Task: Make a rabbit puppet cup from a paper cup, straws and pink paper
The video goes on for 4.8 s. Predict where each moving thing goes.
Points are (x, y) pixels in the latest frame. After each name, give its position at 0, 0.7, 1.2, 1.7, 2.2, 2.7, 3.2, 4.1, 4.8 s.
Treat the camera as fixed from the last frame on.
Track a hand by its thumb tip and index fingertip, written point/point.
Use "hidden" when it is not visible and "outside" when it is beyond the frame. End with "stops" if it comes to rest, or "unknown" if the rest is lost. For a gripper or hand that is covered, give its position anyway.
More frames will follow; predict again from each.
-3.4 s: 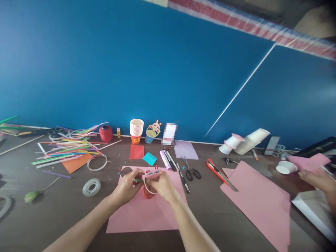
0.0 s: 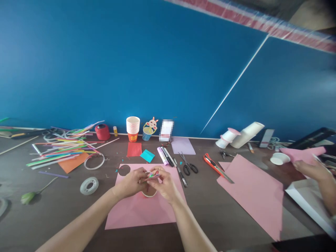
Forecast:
red paper cup with pink rabbit and straws: (149, 189) (147, 188) (148, 186) (144, 172) (144, 174) (145, 174) (146, 173) (142, 172) (148, 170)
left hand: (147, 183)/(149, 185) (145, 186)/(147, 176) (146, 196)/(145, 164) (144, 172)/(148, 162) (144, 175)/(149, 166) (148, 179)/(147, 162) (149, 179)/(146, 161) (145, 174)/(144, 158) (140, 170)/(140, 158)
right hand: (148, 180)/(148, 179) (148, 176)/(148, 175) (148, 172)/(148, 169) (147, 150)/(147, 152) (151, 156)/(149, 159) (149, 158)/(149, 157) (150, 157)/(149, 158) (147, 161)/(147, 153) (150, 162)/(148, 156)

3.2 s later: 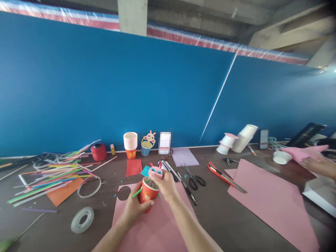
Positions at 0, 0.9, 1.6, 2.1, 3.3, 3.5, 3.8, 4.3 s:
red paper cup with pink rabbit and straws: (149, 194) (144, 193) (150, 190) (151, 196) (144, 195) (135, 182) (135, 188) (136, 201)
left hand: (153, 200)/(148, 179) (147, 195)/(145, 176) (142, 190)/(140, 176) (141, 194)/(141, 186) (133, 184)/(135, 181) (125, 178)/(136, 176) (125, 180)/(135, 178) (129, 187)/(136, 186)
right hand: (151, 173)/(151, 174) (149, 179)/(148, 170) (152, 180)/(149, 172) (151, 187)/(149, 172) (142, 193)/(149, 166) (147, 193)/(147, 168) (149, 190)/(145, 171) (150, 189)/(148, 184)

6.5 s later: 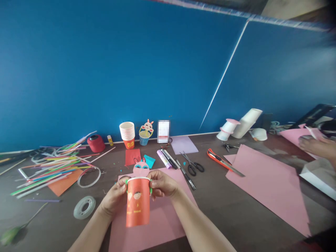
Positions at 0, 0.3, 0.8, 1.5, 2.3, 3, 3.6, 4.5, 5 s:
red paper cup with pink rabbit and straws: (138, 200) (139, 191) (139, 198) (138, 179) (137, 172) (138, 174) (137, 175) (145, 183) (137, 178)
left hand: (128, 186)/(133, 183) (129, 180)/(137, 175) (129, 184)/(133, 182) (130, 174)/(130, 161) (140, 180)/(128, 161) (142, 182)/(136, 168) (142, 183)/(136, 168) (149, 196)/(146, 174) (137, 181)/(139, 166)
right hand: (152, 183)/(146, 186) (153, 175)/(149, 179) (153, 180)/(149, 183) (146, 175)/(144, 166) (147, 168)/(149, 162) (148, 168)/(146, 173) (148, 168)/(146, 174) (147, 168)/(148, 168) (147, 170)/(148, 160)

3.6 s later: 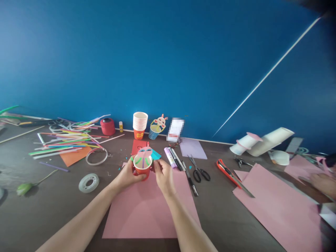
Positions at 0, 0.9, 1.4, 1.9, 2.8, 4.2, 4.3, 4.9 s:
red paper cup with pink rabbit and straws: (142, 165) (150, 175) (142, 168) (146, 171) (142, 167) (143, 167) (145, 166) (149, 167)
left hand: (146, 174)/(142, 159) (151, 189)/(151, 166) (143, 172)/(146, 157) (148, 180)/(148, 158) (146, 172)/(144, 163) (144, 171)/(142, 157) (138, 165)/(137, 153) (138, 163)/(141, 163)
right hand: (155, 161)/(151, 167) (155, 161)/(155, 161) (154, 163)/(156, 154) (157, 160)/(154, 156) (153, 162)/(150, 166) (154, 162)/(151, 165) (155, 161)/(152, 164) (158, 160)/(155, 163)

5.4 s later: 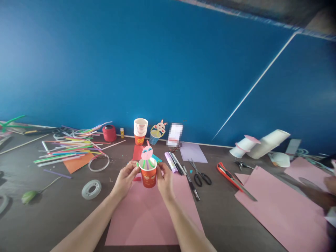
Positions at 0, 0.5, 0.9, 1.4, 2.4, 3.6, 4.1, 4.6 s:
red paper cup with pink rabbit and straws: (149, 172) (145, 169) (141, 171) (141, 171) (123, 147) stops
small red paper piece: (138, 179) (138, 179) (138, 179) (138, 179) (138, 179) (150, 169) (148, 174) (147, 172)
left hand: (140, 167)/(141, 170) (141, 168)/(142, 162) (147, 176)/(143, 164) (148, 177)/(144, 166) (129, 155)/(113, 147) (149, 171)/(150, 172) (148, 170)/(149, 172) (147, 168)/(149, 170)
right hand: (158, 166)/(155, 168) (156, 166)/(152, 168) (154, 168)/(150, 171) (153, 169)/(150, 172) (161, 166)/(159, 163) (154, 170)/(151, 168) (152, 171)/(147, 170) (150, 172)/(146, 171)

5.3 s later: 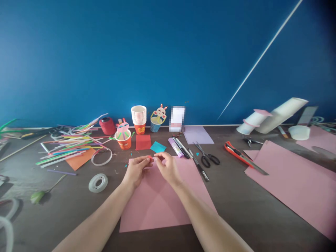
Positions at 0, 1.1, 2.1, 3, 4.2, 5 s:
black scissors: (207, 157) (207, 157) (207, 157) (207, 157) (188, 155) (165, 174)
right hand: (158, 157)/(154, 156) (155, 158)/(154, 160) (154, 158)/(154, 161) (154, 158)/(154, 162) (187, 153)/(186, 152) (162, 177)/(167, 175)

